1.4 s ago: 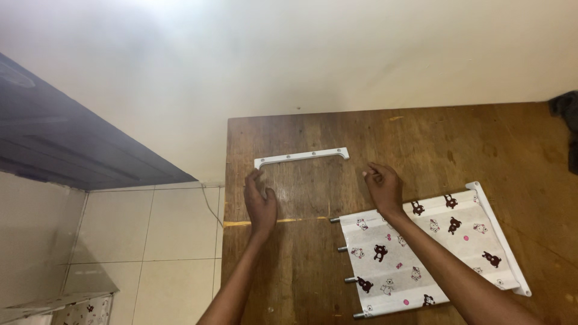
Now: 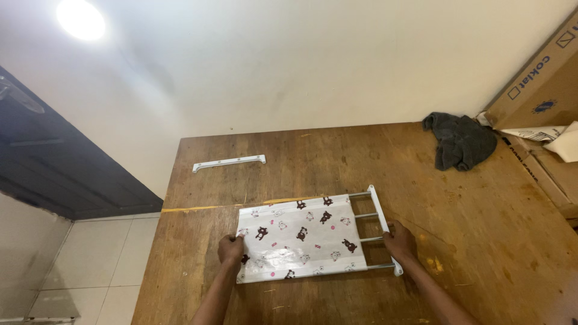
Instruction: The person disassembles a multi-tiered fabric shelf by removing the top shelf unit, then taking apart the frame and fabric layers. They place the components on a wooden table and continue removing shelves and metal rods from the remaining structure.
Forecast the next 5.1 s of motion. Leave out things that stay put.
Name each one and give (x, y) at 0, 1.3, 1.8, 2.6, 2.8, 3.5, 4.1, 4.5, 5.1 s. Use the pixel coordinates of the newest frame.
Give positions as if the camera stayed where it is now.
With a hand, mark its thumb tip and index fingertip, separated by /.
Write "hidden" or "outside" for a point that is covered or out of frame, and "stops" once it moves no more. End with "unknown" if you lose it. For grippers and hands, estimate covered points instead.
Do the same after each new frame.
bear-print fabric shelf cover: (300, 238) (178, 216) (160, 209) (186, 169) (204, 176) (333, 198) (386, 151) (381, 172) (364, 160)
white plastic shelf bracket: (385, 229) (356, 230) stops
metal rod: (371, 239) (371, 239) (293, 228) (291, 242) stops
left hand: (241, 235)/(239, 238) (120, 188)/(122, 188) (86, 185)/(90, 184) (88, 149)/(95, 135) (115, 163)/(116, 151) (274, 195)/(271, 171) (328, 155)/(329, 137) (342, 199)/(337, 181) (337, 199)/(329, 182)
right hand: (385, 232)/(388, 226) (267, 220)/(269, 207) (264, 230)/(266, 225) (265, 179)/(257, 189) (279, 176)/(275, 182) (411, 193)/(405, 197) (456, 159)/(460, 148) (437, 193)/(444, 191) (425, 197)/(432, 192)

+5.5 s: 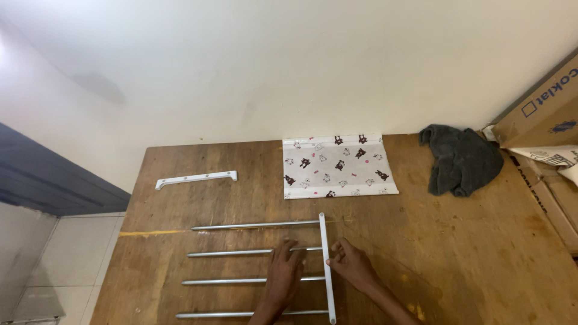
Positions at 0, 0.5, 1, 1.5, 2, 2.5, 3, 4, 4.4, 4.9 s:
white plastic shelf bracket: (327, 267) (321, 258) (305, 266) (294, 268) (299, 258) (313, 255) (309, 258) (299, 267) (322, 260) (313, 263)
metal rod: (248, 314) (245, 314) (218, 320) (192, 322) (181, 321) (196, 318) (175, 323) stops
metal rod: (253, 281) (253, 281) (239, 270) (229, 266) (235, 267) (242, 273) (234, 279) (205, 295) (198, 282) (204, 289)
metal rod: (255, 252) (255, 252) (240, 247) (228, 248) (229, 250) (232, 254) (232, 254) (220, 260) (249, 245) (244, 245)
metal rod: (256, 226) (256, 226) (243, 223) (231, 225) (230, 227) (232, 229) (232, 229) (220, 234) (251, 219) (246, 220)
left hand: (302, 261)/(303, 250) (312, 310)/(314, 299) (305, 300)/(305, 288) (299, 292)/(301, 283) (298, 285)/(288, 288) (275, 297)/(289, 287) (284, 282)/(288, 272) (294, 279)/(295, 282) (280, 279)/(276, 274) (274, 278)/(282, 255)
right hand: (328, 262)/(336, 254) (327, 282)/(332, 275) (321, 285)/(322, 274) (307, 277)/(306, 281) (315, 270)/(314, 276) (322, 282)/(326, 279) (316, 269)/(321, 263) (310, 271)/(306, 270) (331, 266)/(329, 263) (321, 271)/(320, 266)

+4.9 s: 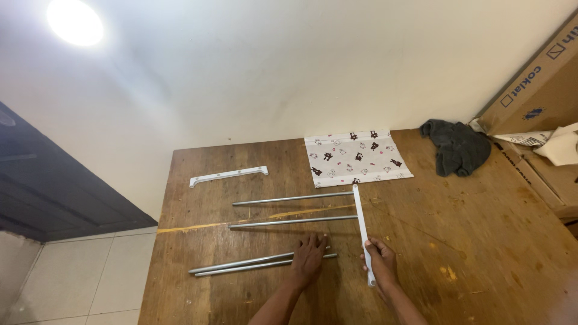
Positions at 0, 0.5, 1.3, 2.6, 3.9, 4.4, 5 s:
white plastic shelf bracket: (363, 233) (360, 240) (358, 235) (363, 256) (376, 266) stops
metal rod: (294, 221) (290, 224) (272, 223) (253, 229) (262, 268) (262, 268) (271, 249)
metal rod: (294, 199) (290, 200) (272, 190) (265, 219) (264, 247) (263, 247) (263, 236)
left hand: (317, 257)/(324, 234) (307, 259)/(318, 244) (343, 223)/(346, 212) (342, 216)/(334, 196) (351, 235)/(335, 244) (328, 245)/(323, 235) (318, 242)/(322, 234)
right hand: (368, 242)/(364, 240) (363, 245)/(360, 240) (360, 231)/(349, 225) (363, 241)/(352, 245) (363, 231)/(359, 233) (383, 241)/(379, 234) (381, 247)/(378, 244)

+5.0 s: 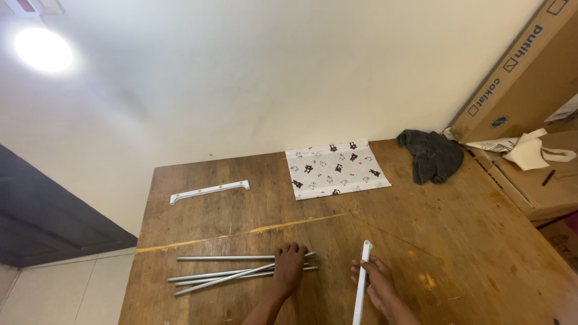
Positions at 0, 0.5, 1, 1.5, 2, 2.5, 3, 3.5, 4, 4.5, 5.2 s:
white plastic shelf bracket: (361, 284) (334, 274) (294, 219) (238, 201) (223, 202) (231, 199) stops
metal rod: (246, 276) (246, 276) (246, 276) (246, 276) (246, 276) (246, 276) (238, 283) (241, 281) (237, 244) (225, 177) (232, 163)
metal rod: (237, 272) (237, 272) (237, 272) (237, 272) (237, 272) (237, 272) (234, 278) (241, 278) (236, 241) (224, 176) (232, 162)
metal rod: (244, 274) (235, 293) (209, 282) (180, 231) (180, 231) (180, 231) (199, 312) (212, 296) (214, 244) (211, 170) (223, 157)
metal rod: (244, 258) (244, 266) (248, 270) (258, 265) (258, 265) (258, 265) (240, 269) (247, 272) (242, 241) (227, 179) (235, 166)
left hand: (300, 261)/(304, 251) (284, 283)/(287, 263) (284, 288)/(281, 261) (275, 279)/(273, 256) (268, 272)/(270, 255) (270, 297)/(252, 258) (241, 295)/(236, 266) (231, 291)/(233, 274) (229, 252)/(230, 241) (213, 186)/(214, 176) (217, 173)/(213, 163)
right hand: (364, 262)/(361, 258) (346, 242)/(346, 245) (320, 216)/(317, 220) (259, 191)/(258, 194) (250, 201)/(247, 201) (249, 226)/(248, 219) (292, 281)/(284, 261) (306, 265)/(295, 258) (299, 230)/(295, 226) (280, 176)/(275, 166) (279, 160)/(275, 149)

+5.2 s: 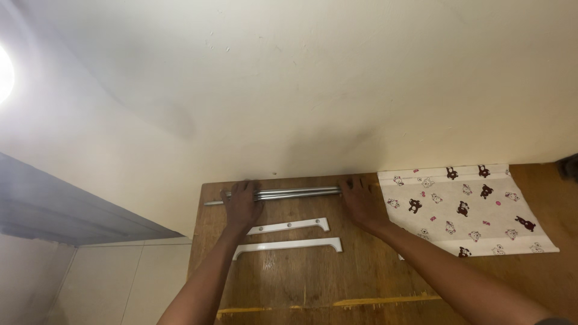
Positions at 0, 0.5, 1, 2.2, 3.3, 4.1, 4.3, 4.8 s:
metal rod: (282, 194) (285, 192) (279, 187) (283, 173) (283, 173) hidden hidden hidden
metal rod: (282, 192) (285, 188) (279, 183) (283, 170) (283, 170) hidden hidden hidden
metal rod: (273, 198) (274, 203) (278, 189) (284, 176) (284, 176) hidden hidden hidden
metal rod: (284, 190) (285, 173) (285, 173) (285, 173) (285, 173) hidden hidden hidden
left hand: (260, 201)/(257, 185) (220, 205)/(198, 199) (231, 194)/(206, 186) (206, 211)/(192, 199) outside unknown
right hand: (345, 198)/(342, 181) (342, 193)/(356, 174) (337, 202)/(346, 180) (360, 205)/(363, 184) outside unknown

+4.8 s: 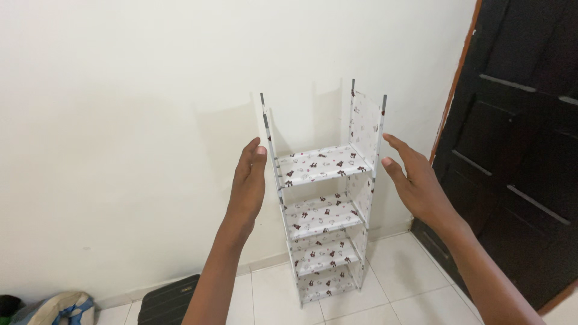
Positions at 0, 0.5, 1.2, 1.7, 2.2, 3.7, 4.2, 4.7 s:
bear-print fabric side panel: (271, 147) (271, 147) (271, 149) (273, 153) (269, 122) (342, 124) (363, 176) (407, 262)
left hand: (262, 152)/(260, 144) (252, 122)/(251, 122) (272, 180)/(271, 176) (274, 183)/(271, 174) (277, 184)/(273, 177) (292, 96)/(280, 78) (318, 156)/(310, 151) (368, 216)/(379, 231)
right hand: (385, 160)/(387, 139) (321, 124)/(320, 119) (259, 114)/(266, 124) (264, 124)/(263, 123) (255, 84)/(254, 84) (362, 109)/(368, 95) (377, 153)/(380, 140) (403, 212)/(400, 203)

